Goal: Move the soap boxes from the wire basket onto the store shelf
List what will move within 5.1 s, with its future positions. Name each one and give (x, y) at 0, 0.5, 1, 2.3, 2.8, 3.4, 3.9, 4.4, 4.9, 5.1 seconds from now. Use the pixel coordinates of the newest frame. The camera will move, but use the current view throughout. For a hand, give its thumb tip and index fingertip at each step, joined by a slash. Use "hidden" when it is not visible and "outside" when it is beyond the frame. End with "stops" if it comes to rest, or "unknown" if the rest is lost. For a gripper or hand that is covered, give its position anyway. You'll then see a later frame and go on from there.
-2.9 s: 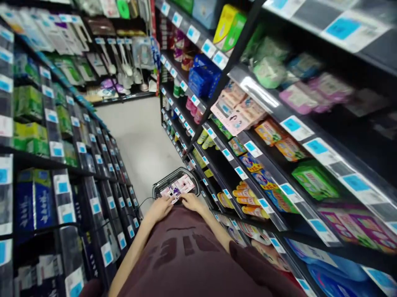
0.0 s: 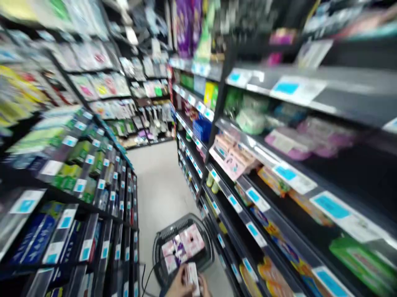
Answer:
pink and white soap box: (192, 279) (171, 279) (153, 292) outside outside outside outside outside outside outside
left hand: (192, 272)/(188, 250) (164, 282)/(169, 275) unknown

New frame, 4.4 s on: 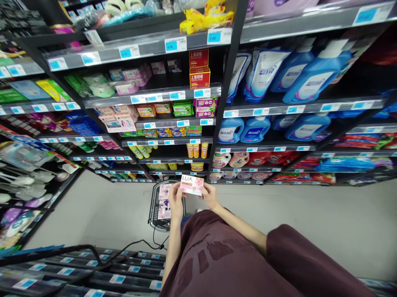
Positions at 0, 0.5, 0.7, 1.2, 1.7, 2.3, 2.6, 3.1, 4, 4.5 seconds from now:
pink and white soap box: (192, 185) (190, 185) (189, 185) (181, 188) (182, 188) (182, 187) (181, 187) (184, 184) (190, 183) (189, 184)
left hand: (181, 187)/(181, 184) (199, 197)/(180, 179) (196, 195)/(178, 179) (171, 192)/(180, 180) (169, 189)/(184, 180) (170, 190)/(184, 179) (170, 190)/(185, 179) (189, 192)/(175, 178) (193, 192)/(179, 178) (193, 192)/(178, 178)
right hand: (199, 186)/(201, 194) (196, 188)/(201, 194) (197, 187)/(200, 196) (191, 193)/(192, 181) (190, 197)/(191, 180) (191, 195)/(191, 181) (191, 195)/(191, 181) (193, 193)/(190, 186) (201, 183)/(193, 187) (201, 183)/(194, 188)

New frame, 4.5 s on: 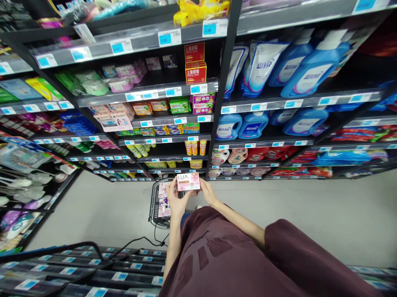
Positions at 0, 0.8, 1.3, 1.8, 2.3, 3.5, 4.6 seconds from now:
pink and white soap box: (188, 181) (187, 182) (197, 182) (200, 183) (197, 183) (174, 185) (139, 86)
left hand: (191, 189)/(177, 176) (188, 188)/(176, 179) (194, 192)/(190, 185) (193, 192)/(188, 185) (191, 192)/(188, 186) (169, 188)/(167, 185) (156, 188)/(161, 188)
right hand: (200, 180)/(192, 186) (196, 180)/(192, 176) (202, 179)/(190, 180) (210, 176)/(188, 180) (207, 176)/(187, 180) (180, 186)/(178, 181) (149, 90)/(147, 80)

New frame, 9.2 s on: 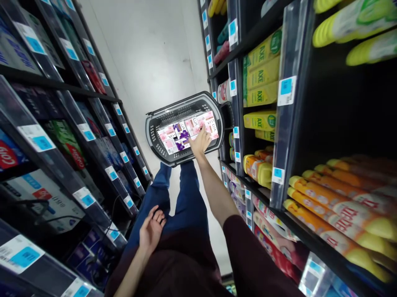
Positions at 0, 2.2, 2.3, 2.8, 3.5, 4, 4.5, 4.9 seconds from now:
pink and white soap box: (197, 132) outside hidden hidden hidden hidden hidden hidden
right hand: (190, 135)/(205, 125) outside outside unknown

